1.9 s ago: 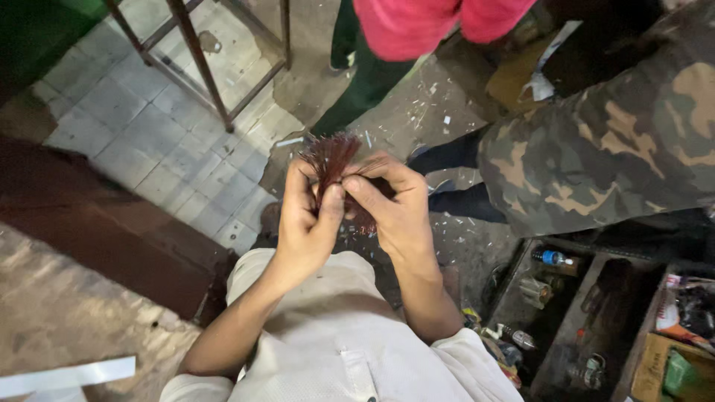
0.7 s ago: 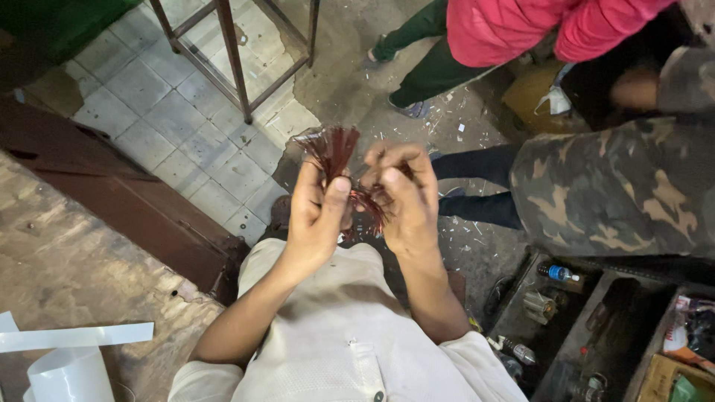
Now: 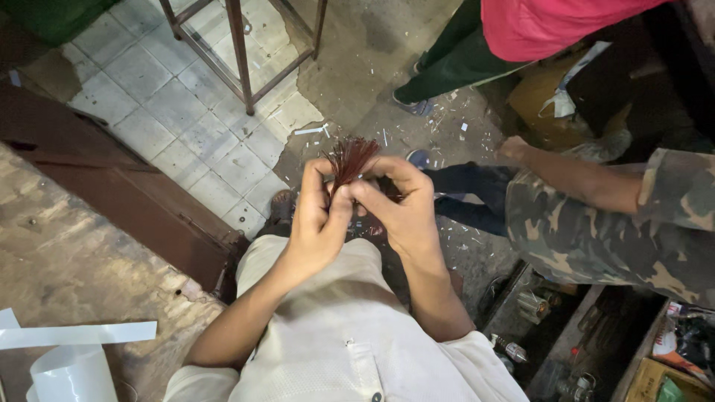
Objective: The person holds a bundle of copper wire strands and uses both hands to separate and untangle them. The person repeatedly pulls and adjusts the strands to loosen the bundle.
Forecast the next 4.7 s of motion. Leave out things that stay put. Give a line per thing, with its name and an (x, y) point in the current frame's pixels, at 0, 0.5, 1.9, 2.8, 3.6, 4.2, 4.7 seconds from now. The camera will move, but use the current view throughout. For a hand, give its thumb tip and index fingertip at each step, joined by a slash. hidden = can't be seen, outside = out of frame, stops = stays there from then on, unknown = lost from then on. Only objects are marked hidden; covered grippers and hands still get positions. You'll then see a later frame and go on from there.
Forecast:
bundle of copper wire strands: (350, 170) (373, 178) (378, 180) (379, 176) (382, 177) (431, 161) (424, 179)
left hand: (348, 189)/(345, 171) (363, 194)/(358, 180) (371, 189)/(372, 177) (373, 187)/(374, 169) (376, 192)/(377, 178) (417, 174)/(413, 146) (522, 199)/(532, 152)
right hand: (357, 188)/(361, 170) (381, 182)/(384, 176) (424, 176)/(421, 166) (421, 173)/(420, 166) (403, 180)/(405, 173) (418, 179)/(441, 159) (431, 179)/(461, 151)

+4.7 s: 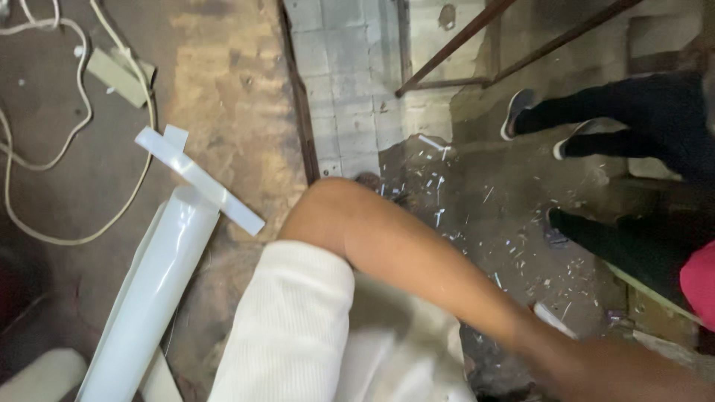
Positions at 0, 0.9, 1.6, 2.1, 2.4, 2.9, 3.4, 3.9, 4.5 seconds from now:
bundle of copper wire strands: (615, 307) (579, 320) (566, 301) (578, 304) (600, 310) (591, 313) (595, 311) (621, 315) (601, 300)
left hand: outside (567, 335)/(574, 323) (546, 309)/(545, 299) (571, 311)/(569, 301) (585, 315)/(582, 306) (599, 323)/(600, 312) (598, 321)/(599, 312) (612, 324)/(612, 315) (598, 307)/(601, 298)
right hand: (640, 317)/(690, 323) (588, 342)/(602, 335) (578, 325)/(591, 322) (590, 332)/(584, 327) (624, 340)/(614, 331) (584, 325)/(581, 321) (594, 330)/(589, 325) (626, 345)/(619, 337) (602, 326)/(605, 322)

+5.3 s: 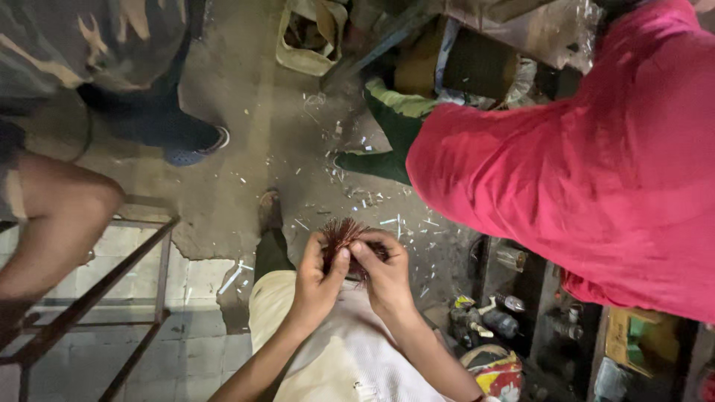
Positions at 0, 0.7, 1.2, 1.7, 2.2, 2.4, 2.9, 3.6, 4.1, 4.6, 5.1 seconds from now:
bundle of copper wire strands: (342, 238) (308, 325) (223, 340) (194, 344) (89, 389) (51, 380) (71, 367) (249, 382) (270, 328) (295, 330) (338, 330)
left hand: (346, 251)/(342, 241) (314, 340)/(311, 324) (225, 361)/(221, 349) (193, 356)/(193, 346) (118, 374)/(91, 357) (72, 367)/(58, 333) (94, 355)/(68, 330) (246, 399)/(239, 375) (268, 350)/(265, 331) (287, 345)/(295, 326) (334, 344)/(335, 339)
right hand: (356, 246)/(359, 240) (338, 334)/(338, 327) (241, 344)/(242, 340) (208, 336)/(206, 331) (115, 392)/(111, 377) outside/(55, 392) (102, 368)/(102, 357) (270, 373)/(272, 362) (292, 333)/(290, 318) (306, 343)/(306, 332) (345, 342)/(348, 342)

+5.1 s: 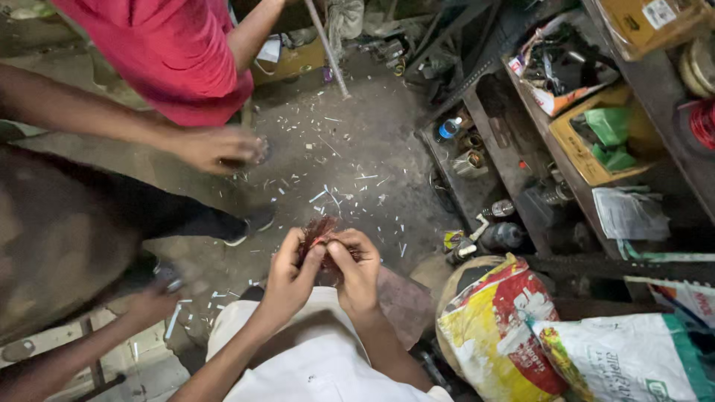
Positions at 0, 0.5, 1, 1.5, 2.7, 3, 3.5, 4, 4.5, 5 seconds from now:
bundle of copper wire strands: (320, 238) (369, 276) (279, 261) (215, 266) (217, 283) (219, 293) (229, 283) (181, 288) (155, 304) (159, 298)
left hand: (320, 250)/(320, 248) (366, 288)/(368, 278) (280, 274)/(278, 259) (232, 274)/(232, 262) (237, 284)/(229, 270) (238, 295)/(232, 281) (228, 304)/(222, 285) (191, 302)/(197, 293) (162, 315)/(168, 303) (166, 310)/(172, 300)
right hand: (333, 247)/(335, 245) (384, 287)/(391, 283) (304, 263)/(323, 248) (242, 259)/(255, 235) (240, 271)/(247, 254) (242, 282)/(238, 259) (248, 278)/(243, 246) (205, 299)/(199, 261) (180, 303)/(164, 265) (182, 298)/(173, 260)

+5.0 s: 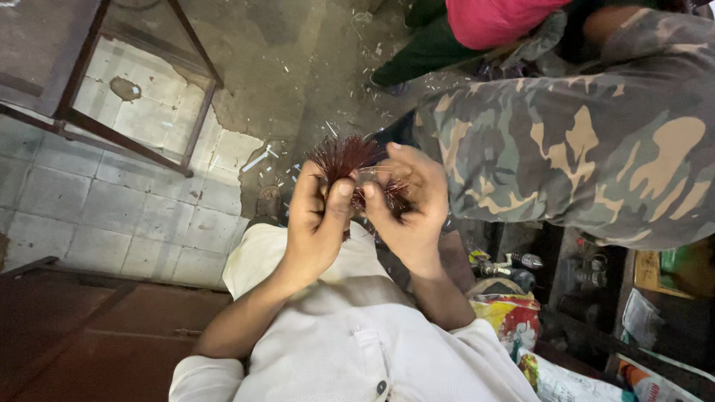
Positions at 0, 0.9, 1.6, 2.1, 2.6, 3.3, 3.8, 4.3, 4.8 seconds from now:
bundle of copper wire strands: (349, 169) (346, 167) (337, 160) (335, 161) (332, 165) (326, 165) (331, 167) stops
left hand: (346, 183)/(349, 176) (345, 191)/(345, 176) (338, 188)/(336, 174) (335, 187)/(336, 173) (331, 189)/(330, 170) (327, 188)/(326, 171) (331, 189)/(332, 176) stops
right hand: (368, 184)/(398, 148) (369, 171)/(405, 164) (363, 167)/(403, 119) (357, 165)/(399, 132) (355, 161)/(382, 130) (352, 162)/(380, 136) (349, 161)/(384, 133) (353, 168)/(391, 152) (356, 171)/(376, 140)

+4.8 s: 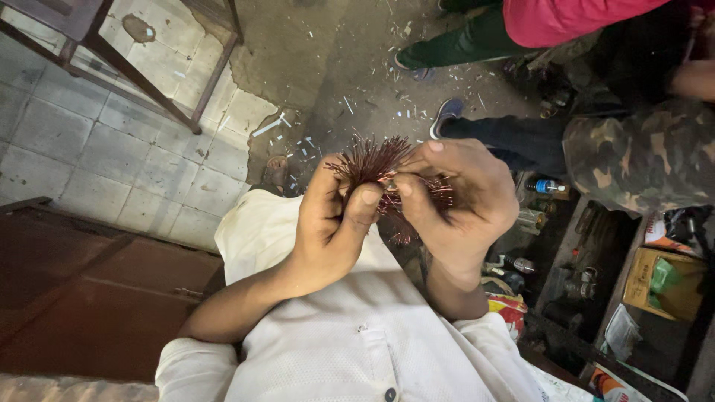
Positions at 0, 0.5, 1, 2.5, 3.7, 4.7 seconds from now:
bundle of copper wire strands: (377, 170) (376, 169) (370, 167) (367, 157) (372, 159) (384, 161)
left hand: (371, 194)/(373, 176) (374, 192)/(374, 176) (369, 191)/(370, 174) (368, 178)/(364, 160) (374, 180)/(370, 155) (384, 180)/(383, 156)
right hand: (402, 174)/(435, 146) (401, 172)/(448, 148) (388, 185)/(434, 171) (409, 166)/(419, 161) (419, 163)/(421, 156) (428, 167)/(427, 146)

